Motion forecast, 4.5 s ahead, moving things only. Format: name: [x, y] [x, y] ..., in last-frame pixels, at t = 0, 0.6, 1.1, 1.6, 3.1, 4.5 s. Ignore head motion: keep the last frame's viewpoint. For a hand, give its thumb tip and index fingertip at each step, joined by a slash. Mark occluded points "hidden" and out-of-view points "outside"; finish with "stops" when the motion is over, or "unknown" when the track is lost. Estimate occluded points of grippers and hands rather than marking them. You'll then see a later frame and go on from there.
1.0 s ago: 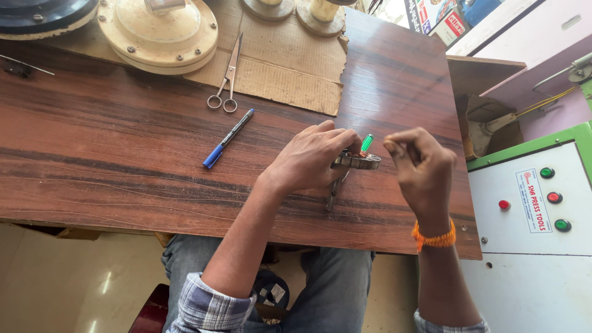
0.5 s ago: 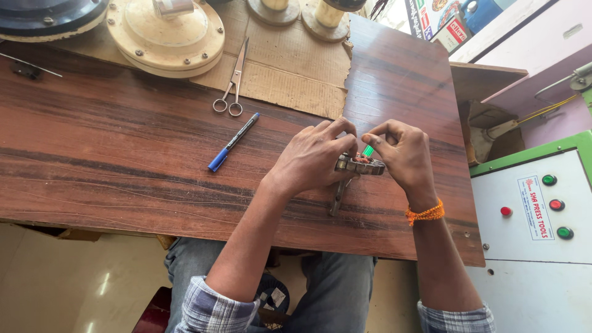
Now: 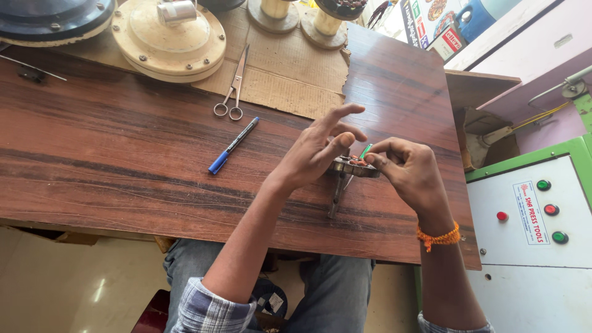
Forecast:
thin copper wire: [363, 159] [357, 179] [349, 200] [383, 191] [362, 139] [366, 168]
left hand: [359, 139]/[363, 105] [363, 140]/[355, 153] [363, 150]/[347, 154] [350, 180]/[361, 159] [364, 144]/[362, 137] [363, 151]/[362, 135]
right hand: [369, 158]/[368, 154] [362, 182]/[365, 177] [353, 206]/[349, 202] [389, 193]/[388, 189] [368, 136]/[365, 133] [370, 171]/[371, 168]

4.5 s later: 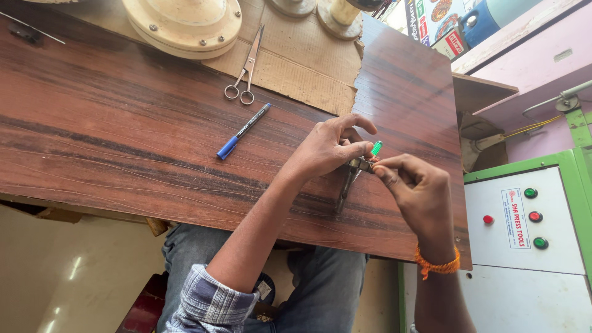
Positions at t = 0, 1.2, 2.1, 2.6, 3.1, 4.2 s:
thin copper wire: [373, 165] [391, 166] [376, 144] [373, 158] [355, 186] [387, 146]
left hand: [372, 147]/[371, 131] [357, 173]/[367, 153] [362, 172]/[363, 147] [376, 143]/[375, 136] [375, 147]/[368, 144] [358, 175]/[378, 149]
right hand: [377, 168]/[378, 165] [397, 164]/[400, 162] [383, 140]/[388, 140] [381, 159]/[381, 154] [359, 192]/[356, 187] [395, 142]/[395, 141]

